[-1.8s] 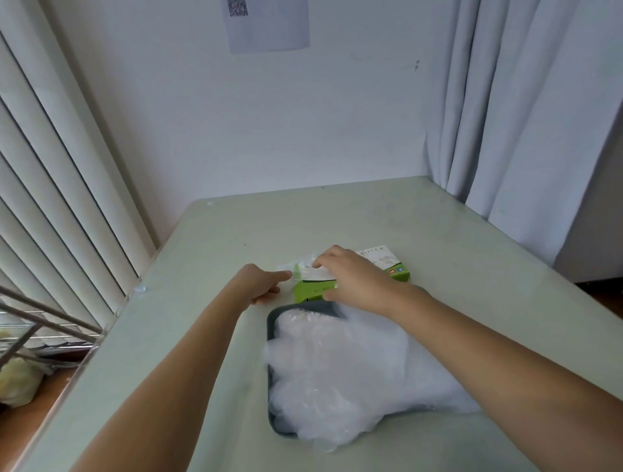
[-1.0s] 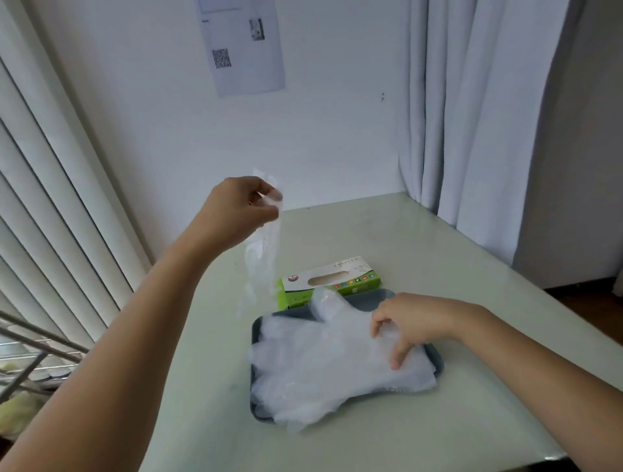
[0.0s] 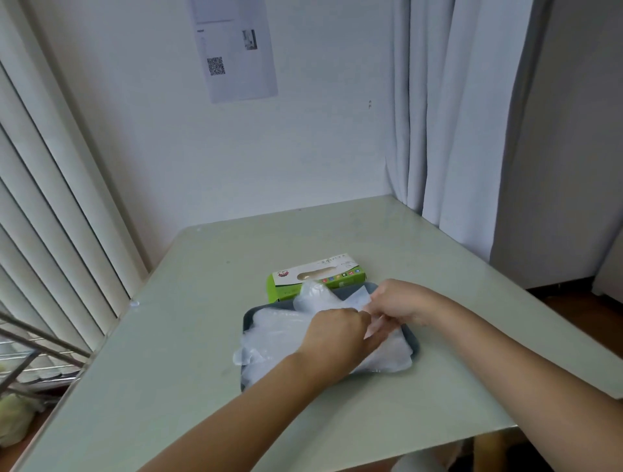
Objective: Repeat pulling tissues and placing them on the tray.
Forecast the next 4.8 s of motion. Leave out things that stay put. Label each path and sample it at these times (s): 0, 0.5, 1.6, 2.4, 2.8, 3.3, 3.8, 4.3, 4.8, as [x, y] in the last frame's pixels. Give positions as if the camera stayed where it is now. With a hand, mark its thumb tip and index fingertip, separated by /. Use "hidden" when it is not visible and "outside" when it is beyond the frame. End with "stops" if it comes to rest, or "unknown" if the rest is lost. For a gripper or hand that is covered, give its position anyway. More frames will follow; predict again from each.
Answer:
clear plastic glove: [307, 326] [328, 333] [320, 332] [317, 341] [317, 341] hidden hidden hidden hidden
clear plastic glove: hidden hidden hidden hidden hidden [309, 279] [316, 275] [296, 218] [317, 257]
left hand: [392, 352]/[361, 347] [347, 343]/[342, 315] [348, 365]/[337, 327] [269, 387]/[271, 326] [269, 302]/[259, 282] [299, 288]/[286, 265] [299, 290]/[293, 268] [294, 277]/[290, 266] [302, 232]/[306, 247]
right hand: [370, 314]/[372, 317] [377, 317]/[373, 316] [345, 327]/[334, 310] [389, 348]/[365, 313] [350, 271]/[344, 263] [320, 276]/[326, 273] [317, 267]/[322, 270] [325, 208]/[325, 211] [336, 239]/[338, 241]

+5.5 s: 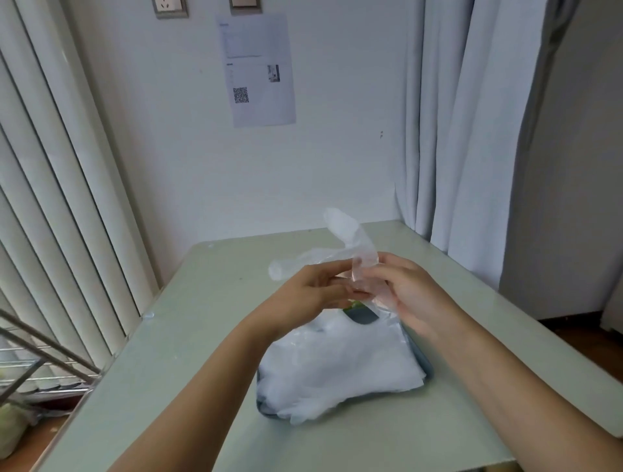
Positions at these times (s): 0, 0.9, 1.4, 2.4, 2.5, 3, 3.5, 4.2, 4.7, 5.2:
clear plastic glove: [341, 255] [335, 330] [337, 356] [338, 350] [338, 350] [336, 350] [330, 347] [329, 358] [329, 358] hidden
left hand: [352, 287]/[367, 260] [319, 311]/[314, 321] [293, 353]/[284, 350] [365, 360]/[362, 325] [368, 366]/[359, 329] [360, 369]/[344, 336] [361, 377]/[350, 340] [308, 392]/[290, 339] [282, 320]/[272, 299] [313, 311]/[307, 296]
right hand: [361, 274]/[351, 266] [375, 288]/[356, 302] [392, 352]/[396, 356] [393, 352]/[379, 348] [396, 354]/[378, 343] [397, 351]/[380, 343] [329, 335]/[329, 326] [353, 360]/[369, 327] [334, 281]/[346, 283] [338, 296]/[340, 295]

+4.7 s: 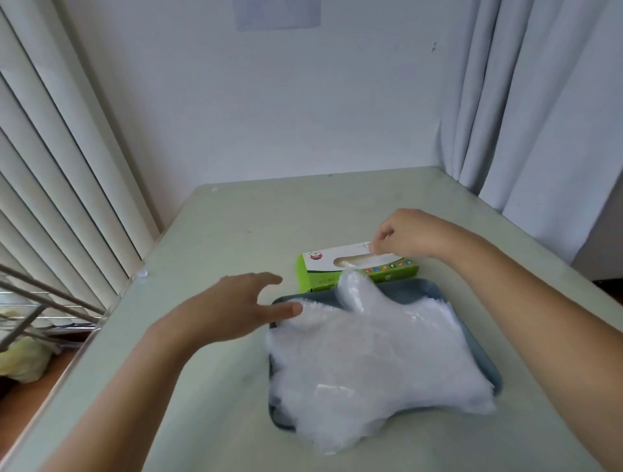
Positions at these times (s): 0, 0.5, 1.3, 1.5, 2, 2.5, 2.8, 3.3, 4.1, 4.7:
clear plastic glove: hidden [349, 265] [350, 236] [364, 181] [395, 248] [366, 233] [398, 249] [367, 287] [377, 362] [377, 350]
left hand: [302, 303]/[288, 270] [338, 282]/[329, 262] [338, 280]/[332, 259] [329, 258]/[333, 266] [387, 247]/[389, 247] [350, 223]/[359, 233] [383, 225]/[370, 237] [313, 220]/[321, 237] [307, 273]/[304, 264] [404, 368]/[401, 325]
right hand: [369, 249]/[382, 251] [368, 263]/[370, 262] [367, 212]/[366, 214] [413, 167]/[408, 170] [417, 228]/[388, 223] [401, 231]/[359, 227] [376, 250]/[359, 233] [402, 259]/[395, 256] [436, 338]/[448, 346] [420, 337]/[441, 340]

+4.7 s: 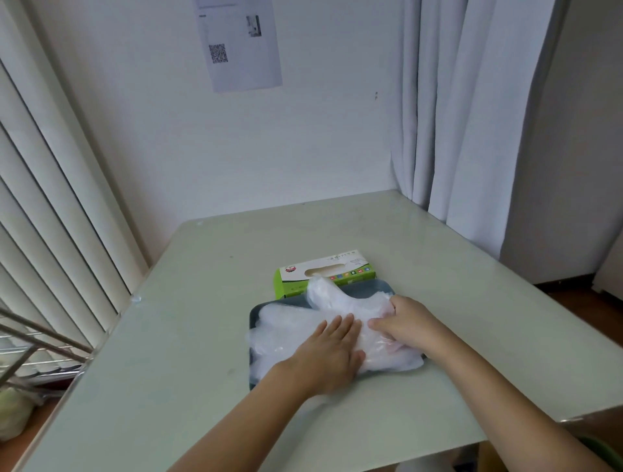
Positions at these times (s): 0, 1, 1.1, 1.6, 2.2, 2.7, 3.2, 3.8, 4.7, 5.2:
clear plastic glove: hidden hidden hidden hidden hidden [316, 269] [320, 263] [324, 211] [314, 285] [306, 328]
left hand: [360, 347]/[357, 315] [259, 325]/[241, 295] [256, 311]/[246, 279] [324, 371]/[311, 321] [299, 273]/[293, 265] [304, 280]/[298, 262] [304, 282]/[302, 266] [290, 215]/[315, 235] [293, 233]/[286, 241] [309, 272]/[301, 275]
right hand: [371, 321]/[384, 320] [327, 346]/[345, 304] [324, 347]/[344, 304] [335, 353]/[349, 302] [334, 262]/[346, 268] [330, 268]/[335, 265] [327, 257]/[332, 263] [362, 201]/[343, 199] [307, 251]/[331, 205] [299, 312]/[325, 207]

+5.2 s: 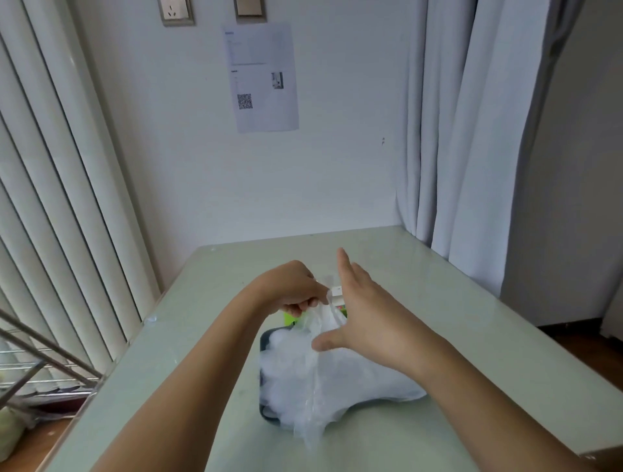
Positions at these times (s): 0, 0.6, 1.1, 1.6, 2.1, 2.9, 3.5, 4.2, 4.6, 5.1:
clear plastic glove: [319, 350] [332, 340] [337, 364] [337, 356] [328, 355] [334, 369] [334, 369] hidden hidden hidden
clear plastic glove: hidden hidden hidden hidden hidden hidden hidden [327, 306] [330, 290] [328, 278]
left hand: [321, 300]/[315, 302] [320, 313]/[323, 324] [314, 352]/[307, 337] [366, 368]/[364, 341] [366, 374]/[364, 344] [298, 403]/[289, 336] [298, 311]/[294, 299] [309, 310]/[303, 290] [310, 310]/[305, 294] [312, 312]/[305, 299]
right hand: [313, 335]/[339, 242] [373, 300]/[363, 316] [395, 340]/[390, 350] [394, 339]/[398, 351] [368, 347]/[363, 356] [363, 392]/[382, 357] [352, 294]/[351, 300] [338, 302]/[337, 306] [335, 279]/[343, 281] [347, 252]/[348, 252]

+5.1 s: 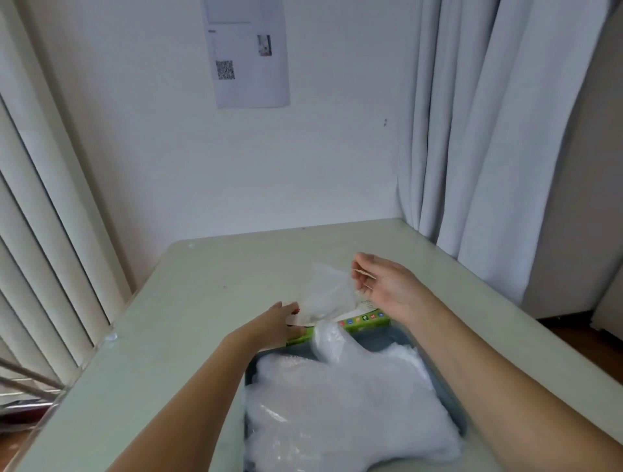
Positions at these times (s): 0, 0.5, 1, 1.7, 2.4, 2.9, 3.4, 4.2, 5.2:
clear plastic glove: [329, 290] [331, 289] [341, 282] [376, 266] [364, 310] [340, 347] [343, 400] [353, 400] [336, 405]
left hand: [308, 328]/[299, 309] [317, 312]/[318, 290] [333, 316]/[315, 334] [302, 231]/[326, 250] [388, 361]/[364, 309] [312, 304]/[306, 318] [296, 382]/[293, 384] [368, 411]/[365, 367] [341, 440]/[314, 371]
right hand: [352, 258]/[354, 258] [330, 261]/[330, 264] [360, 247]/[354, 245] [409, 179]/[411, 171] [374, 224]/[367, 230] [402, 248]/[349, 264] [392, 361]/[400, 375] [392, 375]/[393, 381] [346, 396]/[357, 352]

